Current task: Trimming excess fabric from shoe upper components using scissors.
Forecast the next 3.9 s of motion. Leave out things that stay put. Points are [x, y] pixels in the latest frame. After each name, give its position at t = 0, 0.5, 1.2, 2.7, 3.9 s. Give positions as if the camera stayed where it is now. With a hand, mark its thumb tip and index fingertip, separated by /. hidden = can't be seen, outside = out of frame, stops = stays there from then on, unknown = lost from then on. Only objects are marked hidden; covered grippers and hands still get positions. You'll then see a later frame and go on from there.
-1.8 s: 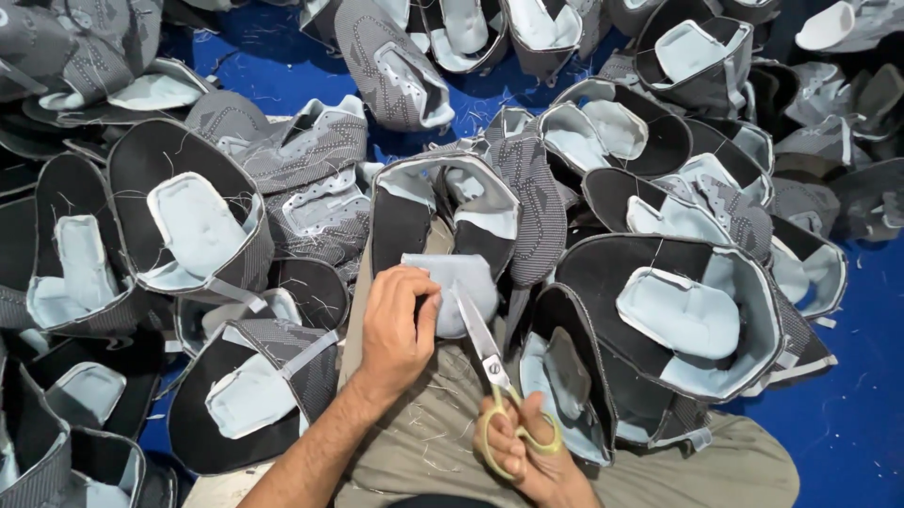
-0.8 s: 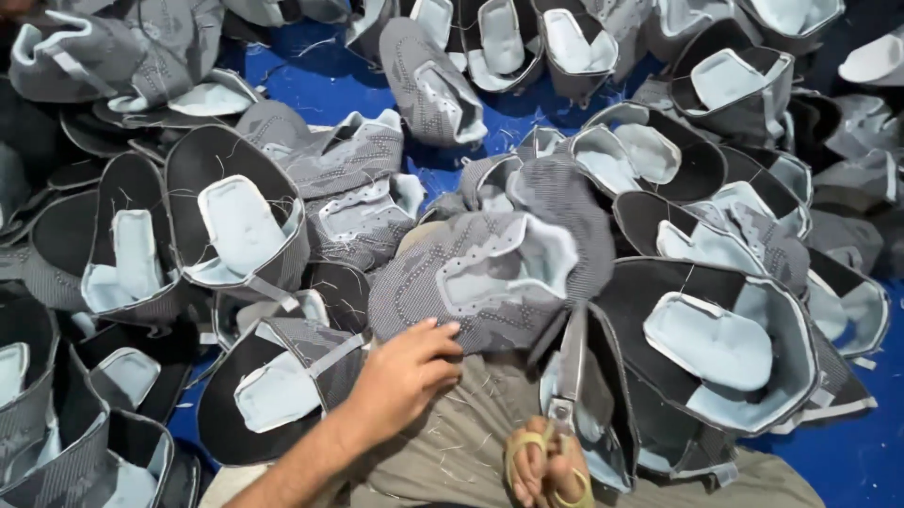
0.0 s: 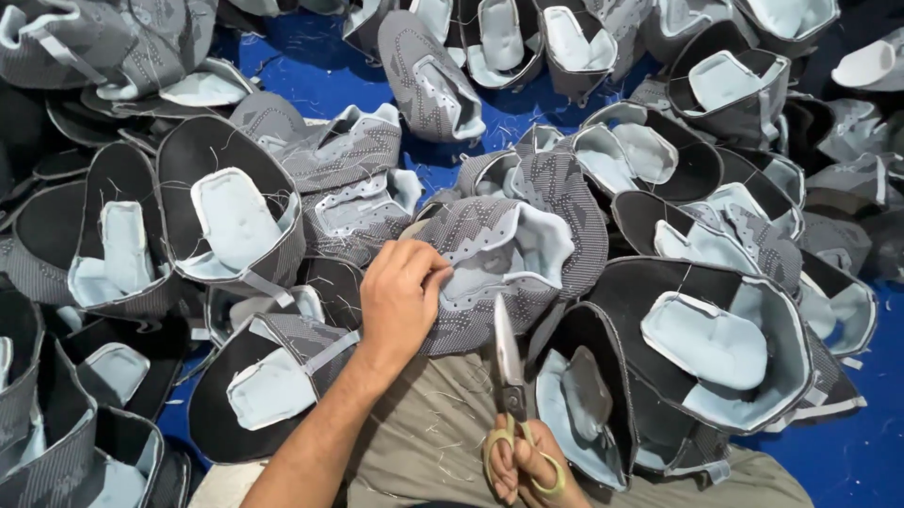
scissors with yellow-green handles: [513, 399] [491, 377] [483, 382] [518, 396] [515, 399]
left hand: [447, 273]/[438, 267] [409, 261]/[406, 264] [416, 271]/[412, 261] [430, 294]/[428, 277] [415, 267]/[410, 271]
right hand: [525, 443]/[510, 462] [528, 420]/[478, 419] [531, 411]/[491, 443] [528, 413]/[513, 450] [576, 423]/[517, 453]

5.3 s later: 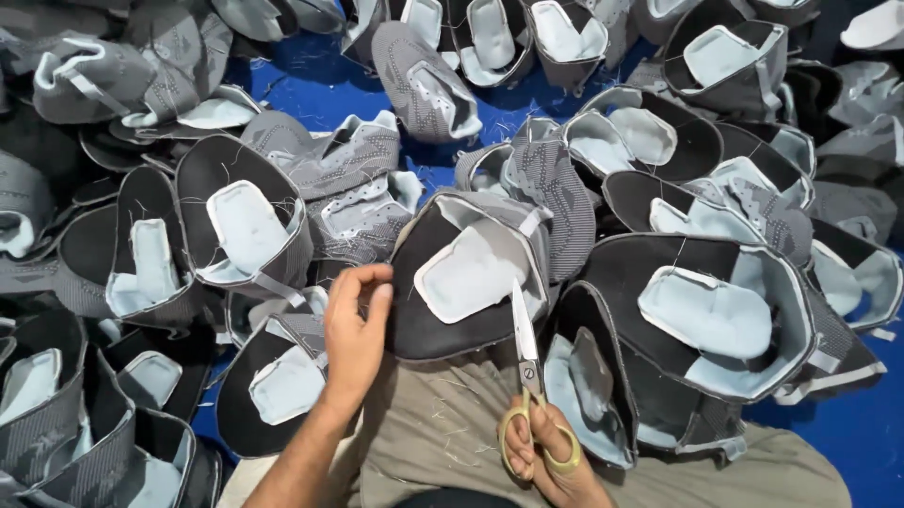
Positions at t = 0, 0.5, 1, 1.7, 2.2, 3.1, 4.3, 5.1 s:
scissors with yellow-green handles: [530, 375] [506, 375] [526, 386] [523, 373] [561, 373] [564, 372] [491, 350] [717, 322]
grey knit shoe upper: [466, 277] [461, 276] [416, 273] [398, 318] [468, 269] hidden hidden hidden
grey knit shoe upper: [699, 316] [699, 316] [699, 316] [699, 316] [699, 316] [699, 316] [522, 137] [527, 251]
left hand: [386, 288]/[385, 272] [309, 263]/[307, 256] [381, 240]/[372, 199] [374, 278]/[366, 241] [484, 359]/[488, 337] [502, 237]/[473, 189] [403, 233]/[383, 194] [414, 311]/[438, 291]
right hand: [538, 406]/[525, 432] [500, 408]/[503, 436] [496, 420]/[505, 416] [502, 396]/[545, 399] [532, 401]/[534, 406] [535, 392]/[543, 397] [408, 412]/[387, 372] [671, 325]/[643, 337]

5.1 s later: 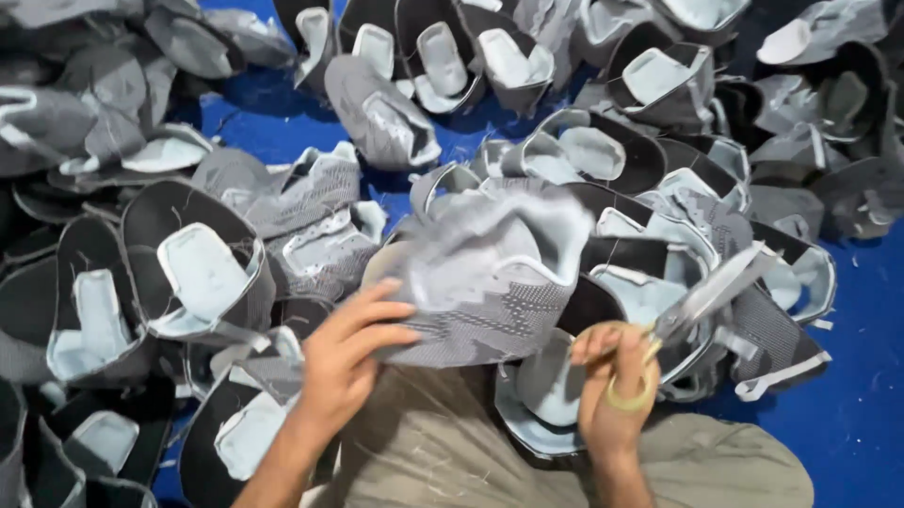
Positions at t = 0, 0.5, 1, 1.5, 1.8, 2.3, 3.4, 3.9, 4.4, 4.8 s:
scissors with yellow-green handles: [667, 327] [504, 427] [485, 406] [478, 405] [489, 427] [481, 416] [513, 447] [508, 380] [517, 356] [504, 356]
grey knit shoe upper: [477, 279] [466, 293] [470, 292] [465, 290] [467, 289] [460, 293] [437, 242] [394, 278] [405, 284] [407, 289]
left hand: [373, 345]/[396, 324] [438, 357]/[411, 305] [424, 308]/[419, 305] [413, 308]/[407, 308] [401, 296]/[401, 293] [423, 299]/[415, 286] [394, 294]/[368, 271] [334, 332]/[333, 275] [340, 333]/[343, 278] [347, 335]/[345, 280]
right hand: [626, 334]/[602, 348] [542, 477]/[514, 492] [512, 448]/[502, 478] [513, 440]/[490, 472] [534, 464]/[497, 489] [509, 469]/[494, 485] [485, 484]/[497, 477] [483, 413]/[510, 386] [494, 369]/[520, 372] [483, 379]/[512, 377]

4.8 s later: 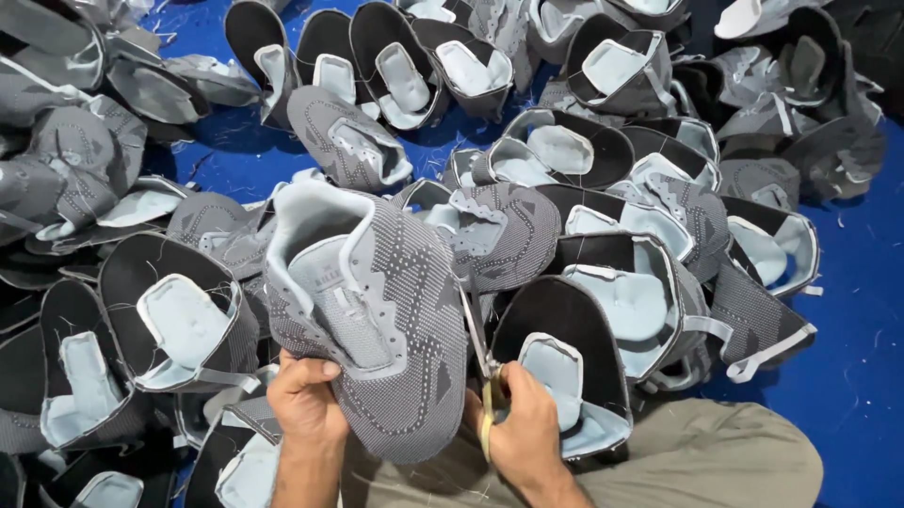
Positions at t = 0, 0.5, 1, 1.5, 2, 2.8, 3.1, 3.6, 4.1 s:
scissors with yellow-green handles: [486, 370] [479, 386] [499, 371] [483, 382] [489, 373] [466, 386] [462, 405] [453, 411] [460, 392]
grey knit shoe upper: [370, 317] [370, 322] [372, 321] [384, 321] [393, 325] [374, 345] [365, 329] [359, 324] [376, 327]
left hand: [327, 368]/[320, 313] [329, 368]/[324, 316] [334, 367]/[332, 316] [343, 367]/[345, 316] [351, 369]/[345, 325] [340, 385]/[347, 344] [342, 373]/[341, 333] [355, 372]/[350, 344] [366, 373]/[358, 339]
right hand: [468, 395]/[497, 390] [459, 412]/[484, 399] [480, 390]/[500, 401] [466, 417]/[448, 393] [484, 403]/[491, 402] [454, 403]/[483, 405] [450, 428]/[477, 428] [449, 436]/[477, 433] [463, 420]/[485, 423]

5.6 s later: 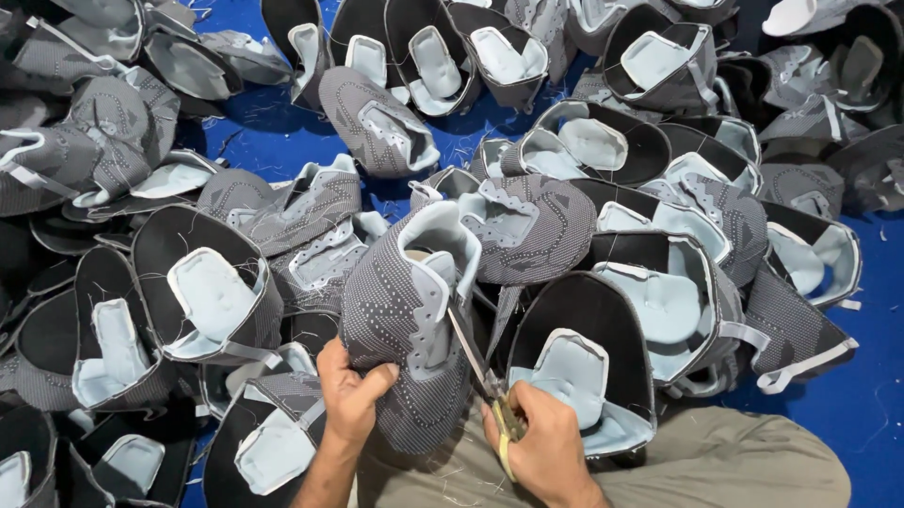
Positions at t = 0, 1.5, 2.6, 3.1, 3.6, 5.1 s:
scissors with yellow-green handles: [492, 387] [523, 382] [469, 413] [466, 400] [469, 410] [479, 357]
grey knit shoe upper: [410, 322] [387, 252] [428, 294] [424, 295] [423, 295] [416, 296]
left hand: [387, 367]/[391, 337] [397, 364]/[399, 314] [403, 320]/[398, 316] [386, 318]/[388, 305] [355, 306]/[354, 295] [435, 286]/[427, 284]
right hand: [485, 410]/[515, 416] [494, 412]/[508, 422] [494, 437]/[491, 478] [493, 416]/[483, 468] [488, 438]/[491, 472] [498, 385]/[487, 424]

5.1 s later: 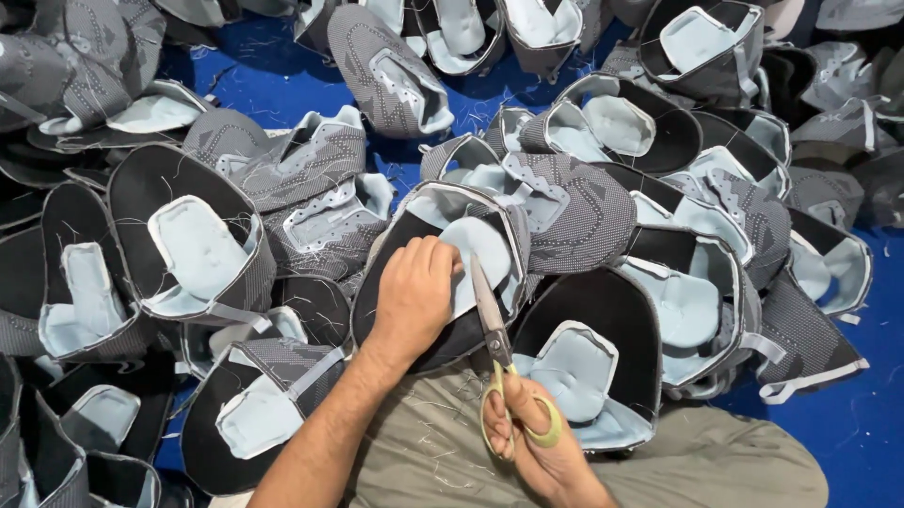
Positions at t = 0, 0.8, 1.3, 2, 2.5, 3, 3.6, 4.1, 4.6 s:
scissors with yellow-green handles: [497, 344] [503, 365] [509, 353] [499, 343] [493, 353] [490, 393] [486, 394] [486, 399] [522, 395]
grey knit shoe upper: [441, 277] [446, 276] [446, 279] [444, 280] [449, 278] [450, 288] [450, 288] [450, 288] [467, 256]
left hand: [459, 266]/[452, 264] [433, 250]/[432, 244] [460, 272]/[459, 262] [470, 266]/[458, 263] [465, 270]/[454, 264] [362, 262]/[343, 228] [352, 252]/[344, 211] [415, 278]/[408, 218] [462, 249]/[459, 225]
right hand: [515, 375]/[500, 412] [530, 397]/[506, 432] [533, 382]/[509, 415] [524, 370]/[505, 409] [522, 383]/[494, 415] [509, 424]/[499, 459] [502, 425]/[492, 459] [490, 431]/[487, 458] [538, 434]/[523, 462]

